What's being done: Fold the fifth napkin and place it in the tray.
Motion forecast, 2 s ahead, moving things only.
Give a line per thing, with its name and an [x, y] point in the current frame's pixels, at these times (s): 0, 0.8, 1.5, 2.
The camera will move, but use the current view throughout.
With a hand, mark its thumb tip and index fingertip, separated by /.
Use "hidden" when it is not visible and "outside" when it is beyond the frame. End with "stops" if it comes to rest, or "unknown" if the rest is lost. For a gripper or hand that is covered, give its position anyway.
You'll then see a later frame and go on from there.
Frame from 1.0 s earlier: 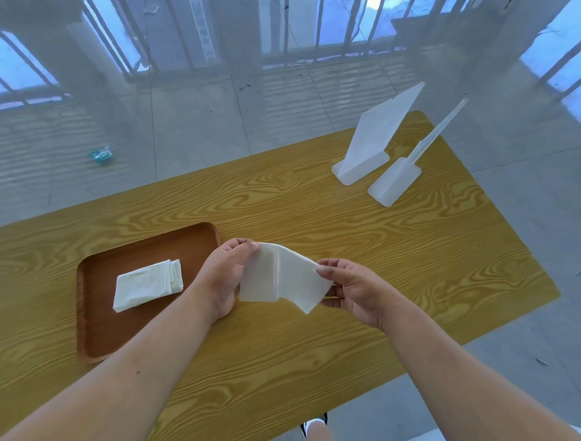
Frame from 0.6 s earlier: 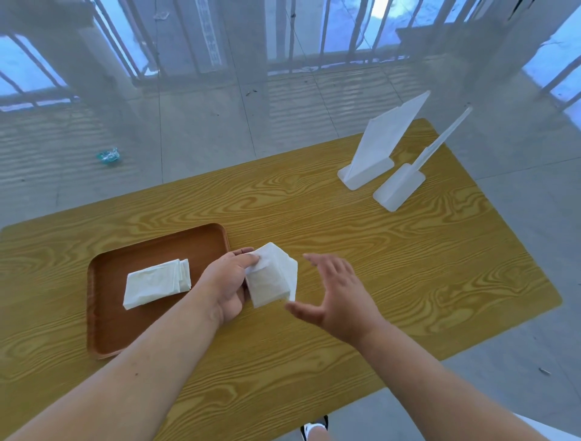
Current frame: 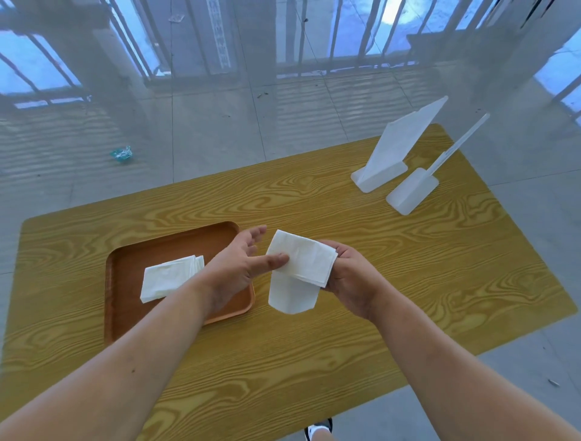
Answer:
white paper napkin: [298, 269] [260, 259] [171, 283] [163, 274]
left hand: [290, 259]/[273, 230] [241, 267]/[251, 259] [155, 284]/[145, 266] [154, 285]/[154, 268]
right hand: [311, 267]/[293, 256] [278, 261]/[263, 254] [181, 279]/[178, 279] [175, 281]/[173, 259]

